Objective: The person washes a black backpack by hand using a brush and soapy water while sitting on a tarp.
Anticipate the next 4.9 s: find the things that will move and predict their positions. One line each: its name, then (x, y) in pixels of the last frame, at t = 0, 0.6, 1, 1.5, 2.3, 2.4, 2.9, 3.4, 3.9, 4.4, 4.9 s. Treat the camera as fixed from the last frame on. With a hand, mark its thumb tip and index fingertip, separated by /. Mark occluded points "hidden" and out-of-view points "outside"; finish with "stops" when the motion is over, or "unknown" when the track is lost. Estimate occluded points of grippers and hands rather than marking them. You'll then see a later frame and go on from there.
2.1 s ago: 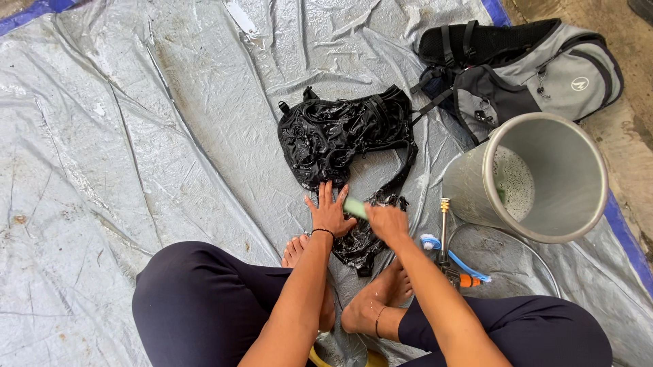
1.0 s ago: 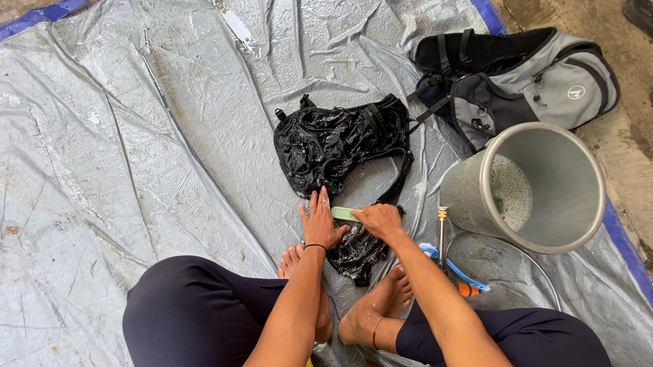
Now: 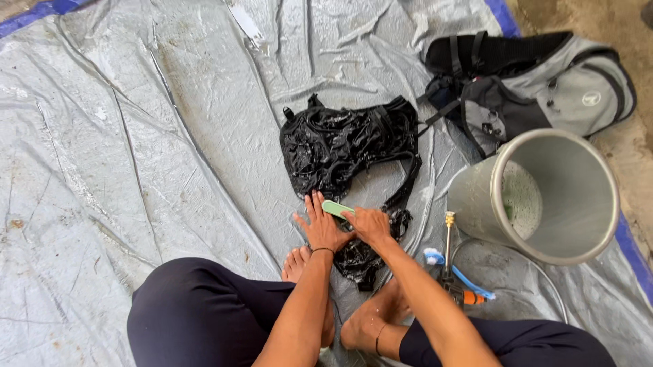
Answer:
wet black backpack: (347, 163) (351, 162) (350, 166) (347, 159) (335, 160) (339, 161) (335, 164) stops
light green scrub brush: (338, 210) (377, 207) (385, 209) (571, 127) (549, 145) (545, 149) (530, 161) (340, 216) (370, 189) (396, 178) (389, 178)
left hand: (357, 235)/(320, 194) (360, 233)/(339, 198) (370, 251)/(368, 223) (345, 229)/(336, 201) (359, 217)/(359, 193) (358, 227)/(360, 204) (330, 207)/(333, 189) (329, 221)/(318, 196) (324, 221)/(324, 197) (327, 228)/(324, 200) (335, 230)/(313, 210)
right hand: (343, 212)/(359, 219) (382, 212)/(399, 219) (388, 214)/(399, 227) (565, 139)/(549, 161) (483, 199)/(491, 205) (487, 201)/(492, 208) (540, 168)/(533, 190) (346, 225)/(354, 214) (372, 199)/(383, 199) (393, 183)/(406, 190) (386, 186)/(397, 194)

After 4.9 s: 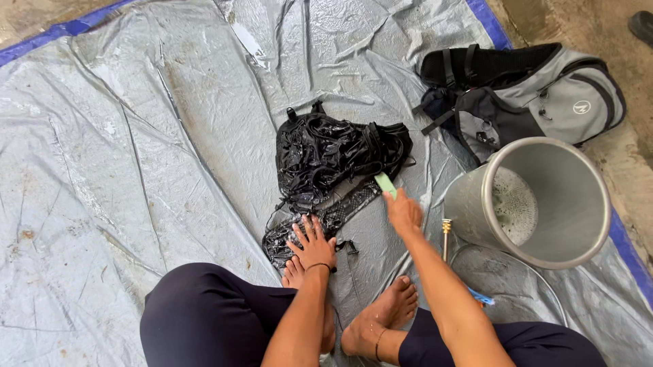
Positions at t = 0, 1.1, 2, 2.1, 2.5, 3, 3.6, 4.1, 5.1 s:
light green scrub brush: (387, 186) (337, 224) (355, 202) (377, 185) (378, 185) (362, 193) (365, 195) (384, 186) (364, 203)
left hand: (335, 236)/(314, 218) (339, 239)/(315, 218) (340, 238)/(316, 215) (340, 237)/(317, 215) (341, 237)/(317, 215) (339, 238)/(317, 217) (370, 246)/(343, 215) (364, 255)/(341, 234) (371, 253)/(360, 236)
right hand: (383, 193)/(395, 200) (344, 230)/(352, 223) (358, 213)/(372, 208) (372, 193)/(385, 201) (373, 193)/(387, 201) (359, 203)/(370, 210) (360, 203)/(377, 210) (381, 190)/(399, 202) (363, 209)/(383, 216)

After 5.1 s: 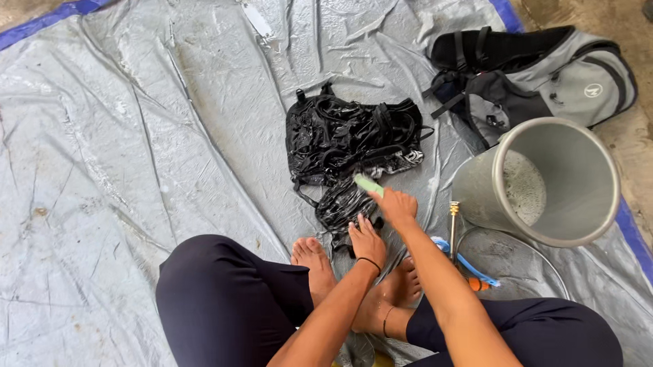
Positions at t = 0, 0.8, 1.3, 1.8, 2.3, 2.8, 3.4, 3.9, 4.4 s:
light green scrub brush: (369, 187) (339, 202) (373, 190) (357, 211) (323, 226) (355, 213) (348, 214) (413, 144) (538, 156)
left hand: (376, 236)/(365, 220) (365, 261)/(367, 233) (375, 264)/(369, 234) (382, 275)/(366, 236) (368, 270)/(364, 244) (374, 263)/(367, 235) (369, 264)/(364, 239) (371, 231)/(367, 217) (349, 214)/(344, 205)
right hand: (369, 192)/(388, 200) (338, 216)/(363, 206) (374, 197)/(391, 201) (360, 231)/(374, 225) (323, 233)/(344, 228) (356, 220)/(376, 220) (351, 230)/(368, 225) (411, 153)/(440, 154) (534, 158)/(560, 174)

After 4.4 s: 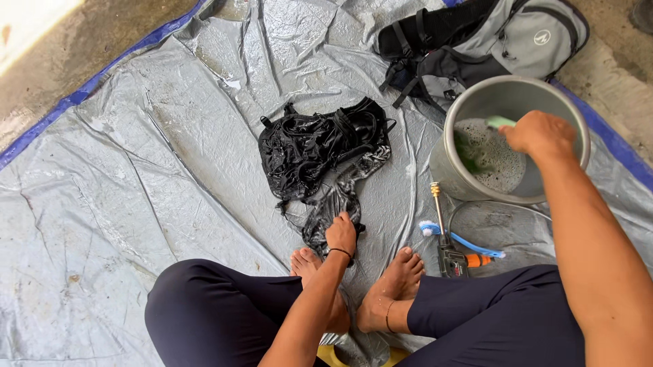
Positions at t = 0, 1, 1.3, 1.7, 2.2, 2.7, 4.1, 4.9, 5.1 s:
wet black backpack: (321, 161) (331, 176) (329, 180) (327, 181) (326, 182) (329, 187) stops
light green scrub brush: (502, 124) hidden hidden hidden hidden (463, 129) (322, 220) (308, 193) (310, 171)
left hand: (346, 222)/(340, 214) (325, 202)/(318, 190) (330, 215)/(334, 211) (349, 207)/(347, 184) (372, 219)/(372, 205) (384, 220)/(373, 210) (353, 243)/(328, 228) (366, 246)/(328, 224) (365, 246)/(329, 224)
right hand: (498, 128)/(530, 137) (476, 170)/(482, 171) (472, 175)/(485, 178) (473, 167)/(488, 172) (466, 178)/(481, 183) (476, 118)/(517, 142) (325, 230)/(339, 222) (313, 201)/(326, 189) (321, 169)/(330, 165)

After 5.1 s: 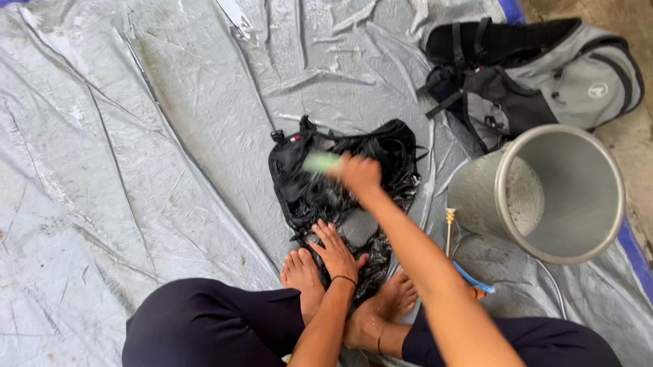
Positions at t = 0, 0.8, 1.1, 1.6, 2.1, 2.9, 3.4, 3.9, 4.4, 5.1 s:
wet black backpack: (342, 189) (342, 185) (345, 183) (342, 185) (345, 182) (345, 185) (346, 185) (345, 185) (325, 179) (329, 191)
light green scrub brush: (323, 163) (354, 206) (415, 180) (340, 156) (389, 157) (365, 197) (418, 164) (548, 157) (509, 200) (489, 196)
left hand: (366, 257)/(331, 226) (364, 259)/(331, 227) (367, 259)/(333, 227) (366, 261)/(331, 227) (367, 259)/(332, 226) (367, 262)/(333, 227) (366, 264)/(332, 227) (374, 233)/(370, 208) (317, 190)/(316, 193) (373, 259)/(374, 225)
right hand: (336, 164)/(347, 161) (350, 220)/(368, 227) (412, 189)/(420, 203) (342, 163)/(367, 161) (390, 163)/(410, 175) (361, 210)/(374, 222) (418, 171)/(441, 180) (533, 184)/(554, 198) (515, 214)/(524, 233) (481, 205)/(502, 202)

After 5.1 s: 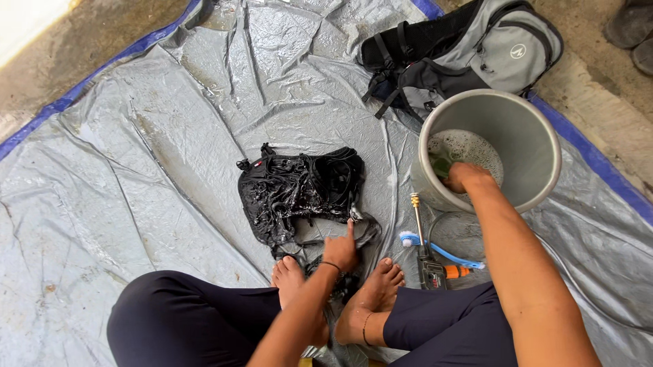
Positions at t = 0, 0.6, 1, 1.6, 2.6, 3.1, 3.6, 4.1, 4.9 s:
wet black backpack: (301, 199) (282, 194) (269, 208) (291, 181) (324, 171) (324, 179) (325, 184) (320, 182) (329, 180)
light green scrub brush: (445, 171) (446, 165) (444, 167) (441, 165) (444, 158) (408, 165) (388, 200) (381, 201) (380, 201)
left hand: (353, 252)/(349, 222) (268, 225)/(257, 213) (339, 191)/(324, 200) (328, 153)/(323, 136) (339, 227)/(321, 218) (351, 238)/(334, 230) (337, 242)/(328, 249) (335, 240)/(328, 246) (334, 244)/(336, 245)
right hand: (437, 180)/(461, 175) (446, 175)/(466, 174) (444, 179)/(461, 178) (447, 180)/(460, 173) (457, 175)/(461, 180) (417, 163)/(438, 186) (391, 206)/(410, 201) (377, 209)/(395, 211) (372, 205)/(391, 206)

